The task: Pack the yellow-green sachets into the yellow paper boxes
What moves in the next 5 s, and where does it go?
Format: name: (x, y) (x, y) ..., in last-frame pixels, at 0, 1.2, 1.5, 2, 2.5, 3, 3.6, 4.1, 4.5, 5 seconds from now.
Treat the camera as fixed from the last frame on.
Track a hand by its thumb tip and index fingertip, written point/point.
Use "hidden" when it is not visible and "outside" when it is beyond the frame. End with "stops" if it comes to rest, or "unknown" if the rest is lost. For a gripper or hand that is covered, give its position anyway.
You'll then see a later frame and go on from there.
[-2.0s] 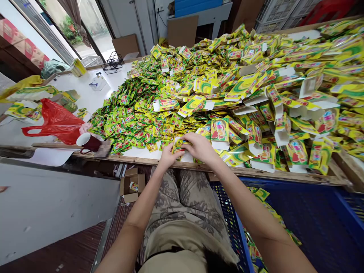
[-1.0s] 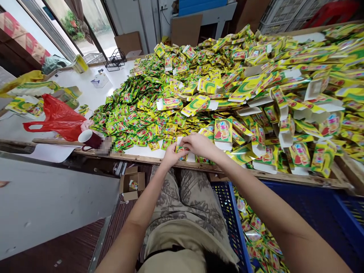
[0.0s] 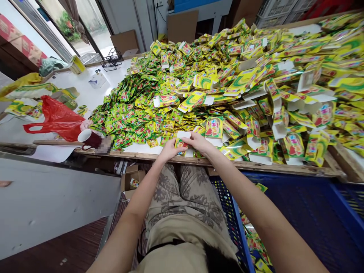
left hand: (187, 149)/(184, 142) (176, 142)/(184, 136) (176, 141)/(181, 136) (176, 142)/(175, 139) (176, 142)/(175, 140) (174, 144)/(175, 143) (175, 148)/(176, 147) (166, 142)/(165, 140) (165, 142)/(164, 139) (172, 143)/(170, 143)
right hand: (181, 138)/(181, 137) (179, 139)/(174, 136) (179, 140)/(175, 136) (180, 143)/(176, 138) (181, 142)/(176, 140) (182, 147)/(175, 141) (182, 149)/(175, 143) unknown

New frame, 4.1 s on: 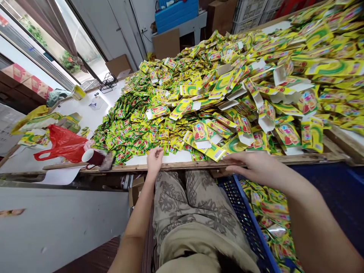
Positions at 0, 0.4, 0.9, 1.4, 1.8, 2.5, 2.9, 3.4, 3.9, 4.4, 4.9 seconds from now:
yellow paper box: (200, 132) (200, 132) (200, 132) (200, 132) (200, 132) (206, 134) (176, 142) (172, 150) stops
bunch of yellow-green sachets: hidden (170, 147) (169, 150) (172, 156) (173, 157) (195, 157) (195, 156) (179, 143) (171, 145) stops
left hand: (164, 151)/(163, 149) (164, 150)/(162, 148) (169, 151)/(167, 151) (167, 153)/(168, 158) (180, 163)/(177, 160) (199, 131)/(217, 125) (179, 148)/(176, 136) (176, 155)/(170, 147) (175, 154)/(168, 147) (179, 152)/(173, 144) (177, 153)/(174, 146)

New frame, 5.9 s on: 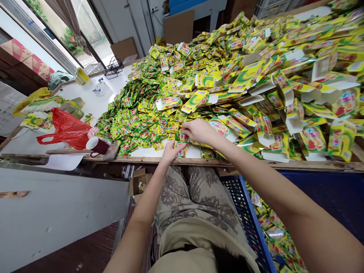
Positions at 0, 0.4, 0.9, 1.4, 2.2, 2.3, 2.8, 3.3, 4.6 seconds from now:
right hand: (184, 132)/(184, 134) (184, 136)/(184, 138) (185, 139)/(184, 144) (185, 134)/(183, 135) (181, 144)/(179, 144) (181, 146)/(179, 146) (188, 134)/(186, 134) (187, 139)/(184, 138) (182, 143)/(182, 139)

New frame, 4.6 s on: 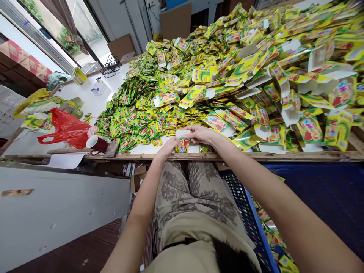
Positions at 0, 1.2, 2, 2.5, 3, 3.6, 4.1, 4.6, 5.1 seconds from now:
yellow paper box: hidden (209, 134) (209, 134) (209, 134) (209, 134) (199, 133) (193, 136) (165, 138) (176, 143)
bunch of yellow-green sachets: hidden hidden hidden hidden hidden hidden hidden (179, 132) (189, 123)
left hand: (183, 139)/(186, 136) (178, 139)/(177, 138) (178, 141)/(178, 138) (179, 141)/(178, 138) (177, 141)/(175, 134) (180, 137)/(175, 134) (190, 143)/(188, 141) (166, 135)/(164, 133) (177, 143)/(174, 136)
right hand: (180, 138)/(180, 134) (182, 141)/(180, 140) (183, 139)/(180, 138) (183, 140)/(181, 137) (187, 139)/(184, 137) (202, 138)/(200, 132) (199, 137)/(195, 133) (185, 138)/(180, 135) (192, 120)/(191, 122)

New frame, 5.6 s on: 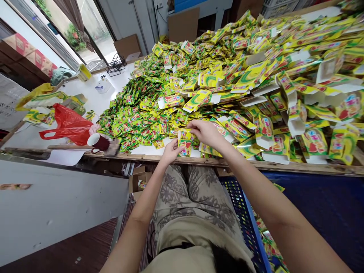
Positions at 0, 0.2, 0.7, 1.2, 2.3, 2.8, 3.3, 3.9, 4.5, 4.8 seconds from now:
yellow-green sachet: hidden hidden hidden (179, 119) (185, 134) (184, 134) (183, 135) hidden hidden hidden
left hand: (187, 147)/(185, 139) (187, 147)/(182, 137) (187, 147)/(184, 139) (178, 141)/(179, 134) (186, 149)/(177, 136) (187, 149)/(179, 136) (186, 147)/(179, 139) stops
right hand: (191, 130)/(186, 130) (192, 128)/(186, 130) (191, 131)/(187, 134) (182, 122)/(178, 120) (188, 134)/(189, 133) (187, 135)/(187, 134) (184, 136)/(186, 137) (190, 128)/(189, 128) (193, 129)/(193, 130) (190, 132)/(192, 135)

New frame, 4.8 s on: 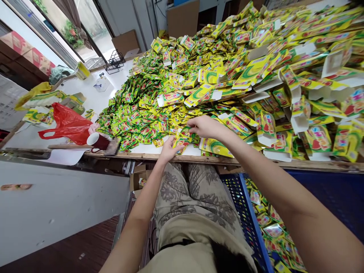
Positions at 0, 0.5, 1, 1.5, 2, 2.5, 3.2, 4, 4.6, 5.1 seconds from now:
yellow-green sachet: (186, 130) (180, 136) hidden hidden hidden hidden hidden hidden hidden hidden
left hand: (186, 145)/(181, 139) (184, 145)/(181, 138) (184, 144)/(181, 138) (183, 143)/(181, 139) (184, 145)/(182, 139) (183, 144)/(181, 141) (184, 146)/(181, 142) (184, 146)/(181, 140) (185, 146)/(182, 140) (186, 138)/(188, 135)
right hand: (190, 130)/(192, 133) (181, 133)/(179, 135) (185, 133)/(182, 132) (187, 135)/(184, 137) (182, 145)/(187, 145) (182, 139)/(182, 141) (181, 142)/(184, 146) (182, 134)/(182, 135) (179, 139)/(181, 144) (187, 132)/(188, 134)

